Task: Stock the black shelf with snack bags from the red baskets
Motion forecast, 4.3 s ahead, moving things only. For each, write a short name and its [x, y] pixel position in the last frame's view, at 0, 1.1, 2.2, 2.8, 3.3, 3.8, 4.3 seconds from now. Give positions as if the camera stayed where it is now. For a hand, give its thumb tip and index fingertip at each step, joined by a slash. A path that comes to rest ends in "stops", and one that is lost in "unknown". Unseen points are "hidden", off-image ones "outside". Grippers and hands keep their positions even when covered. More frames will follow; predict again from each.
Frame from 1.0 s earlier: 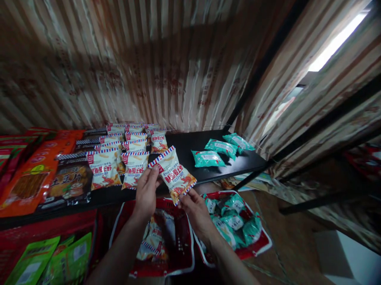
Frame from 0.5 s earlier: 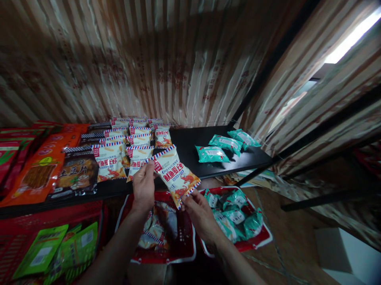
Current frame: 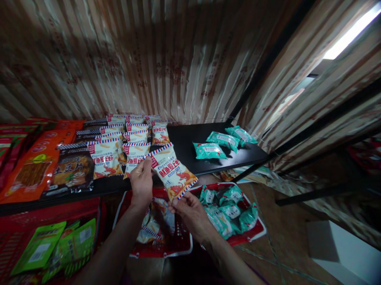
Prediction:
white shrimp snack bag with striped edges: [171, 173] [173, 178] [172, 193] [181, 178] [186, 182] [190, 183] [190, 175]
left hand: [150, 158]/[155, 164] [154, 162]/[156, 167] [162, 170]/[158, 173] [177, 173]/[176, 168] [179, 172]/[178, 170] [180, 174]/[181, 171] [177, 171]/[173, 165]
right hand: [174, 202]/[173, 198] [192, 187]/[188, 186] [196, 191]/[193, 192] [202, 186]/[198, 187] [196, 196]/[194, 192] [200, 195]/[199, 191] [202, 193]/[203, 188]

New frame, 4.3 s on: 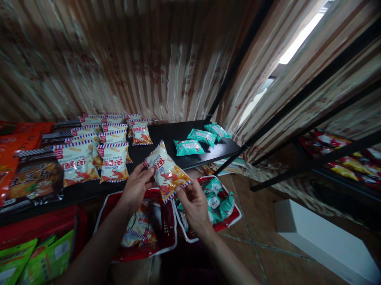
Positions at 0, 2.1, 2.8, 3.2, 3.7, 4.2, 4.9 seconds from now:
white shrimp snack bag with striped edges: [166, 171] [141, 172] [157, 193] [161, 188] [150, 174] [147, 169] [151, 166]
left hand: [154, 169]/[151, 163] [129, 164]/[126, 160] unknown
right hand: [176, 187]/[177, 183] [170, 170]/[165, 168] [171, 167]/[170, 176] [174, 166]/[173, 171] [166, 172]/[161, 171] [167, 177]/[167, 176] [169, 173]/[169, 172]

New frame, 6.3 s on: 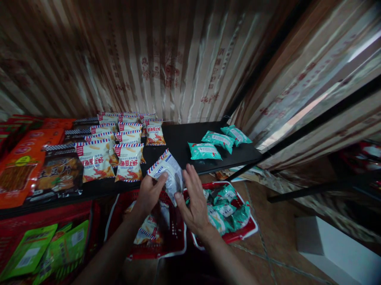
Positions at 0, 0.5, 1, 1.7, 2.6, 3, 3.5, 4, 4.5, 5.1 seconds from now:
white shrimp snack bag with striped edges: [168, 174] [174, 176] [180, 175] [180, 171] [174, 152] [165, 141] [159, 140] [160, 142] [160, 143] [159, 145]
left hand: [167, 172]/[166, 170] [164, 172]/[169, 167] [166, 173]/[169, 169] [171, 177]/[167, 171] [161, 169]/[160, 154] [161, 167]/[165, 151] [163, 164]/[164, 150] [162, 164]/[162, 151] [161, 164]/[160, 152] [161, 164]/[159, 152]
right hand: [178, 193]/[184, 171] [172, 197]/[180, 172] [180, 190]/[190, 167] [188, 174]/[183, 168] [175, 145]/[175, 144] [167, 134]/[166, 136] [161, 134]/[160, 136] [165, 129]/[164, 130] [160, 122]/[160, 122] [160, 125]/[162, 125]

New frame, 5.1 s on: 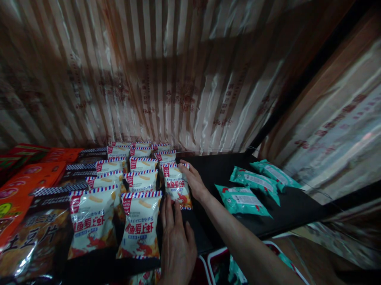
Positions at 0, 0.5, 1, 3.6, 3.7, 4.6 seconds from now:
right hand: [180, 164]/[179, 161] [180, 163]/[177, 160] [181, 168]/[179, 166] outside unknown

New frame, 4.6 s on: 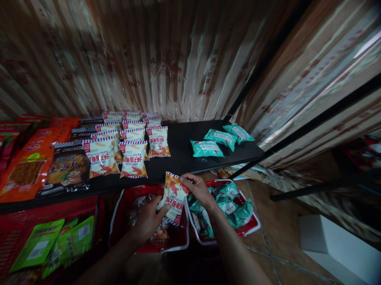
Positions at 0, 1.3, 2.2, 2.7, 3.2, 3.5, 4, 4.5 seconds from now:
white shrimp snack bag with striped edges: [174, 198] [177, 192] [177, 169] [173, 173] [172, 174] [170, 181] [175, 188] [179, 182]
left hand: [168, 205]/[168, 203] [163, 192]/[163, 192] [159, 164]/[158, 167] [157, 163]/[155, 168] [165, 172]/[168, 164] [167, 175]/[170, 169] [172, 181]/[175, 176] [173, 194]/[175, 186]
right hand: [179, 179]/[179, 182] [189, 170]/[188, 177] [198, 173]/[194, 173] [192, 179]/[193, 181] [184, 188]/[186, 190] [196, 181]/[191, 174] [189, 170]/[186, 171] [193, 166]/[193, 167]

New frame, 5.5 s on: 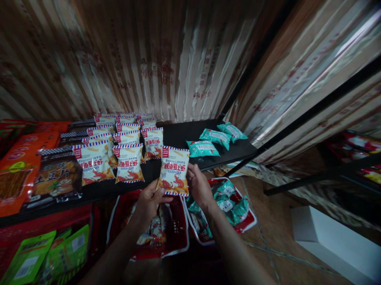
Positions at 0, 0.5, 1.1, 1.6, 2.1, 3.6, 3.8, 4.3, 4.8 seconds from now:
white shrimp snack bag with striped edges: [174, 171] [171, 159] [170, 162] [167, 163] [172, 163] [163, 168] stops
left hand: [166, 187]/[168, 178] [167, 176]/[164, 168] [163, 173]/[163, 166] [164, 172]/[165, 167] [167, 171]/[161, 164] [165, 170]/[167, 165] [167, 167]/[168, 163] [148, 159]/[152, 163] [141, 158]/[147, 163]
right hand: [194, 164]/[183, 163] [177, 177]/[177, 173] [178, 179]/[177, 172] [181, 177]/[176, 173] [184, 177]/[178, 172] [179, 177]/[176, 172] [176, 181]/[174, 179] [178, 179]/[177, 176] [176, 179]/[175, 175]

